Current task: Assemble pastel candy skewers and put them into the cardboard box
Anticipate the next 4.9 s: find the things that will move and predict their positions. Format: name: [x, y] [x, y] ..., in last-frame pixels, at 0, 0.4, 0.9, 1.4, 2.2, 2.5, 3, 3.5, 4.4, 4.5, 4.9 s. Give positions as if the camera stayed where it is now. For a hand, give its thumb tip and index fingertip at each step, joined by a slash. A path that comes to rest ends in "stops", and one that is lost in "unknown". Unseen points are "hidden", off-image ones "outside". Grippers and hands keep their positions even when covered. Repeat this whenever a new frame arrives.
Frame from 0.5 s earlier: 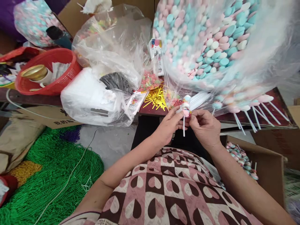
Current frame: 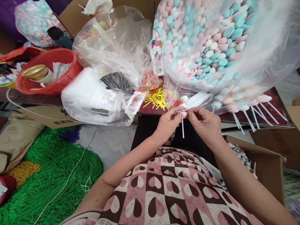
pastel candy skewer: [184, 111] [182, 111] [181, 112] [183, 107] [178, 112] [189, 106] [197, 105] [197, 106] [192, 106] [191, 105] [189, 104]
left hand: [185, 114]/[186, 109] [183, 115]/[185, 110] [182, 116]/[183, 110] [185, 112]/[180, 111] [191, 98]/[186, 103] [193, 105]/[190, 101] [197, 119]/[195, 115] [198, 120]/[196, 118] [189, 118]/[190, 118] [188, 118]/[189, 117] [185, 116]/[186, 117]
right hand: [190, 113]/[186, 112] [189, 113]/[184, 114] [188, 115]/[186, 117] [194, 117]/[189, 117] [185, 127]/[177, 127] [192, 125]/[180, 124] [205, 125]/[193, 116] [200, 130]/[191, 118] [196, 126]/[189, 117] [195, 126]/[188, 117] [194, 125]/[186, 116]

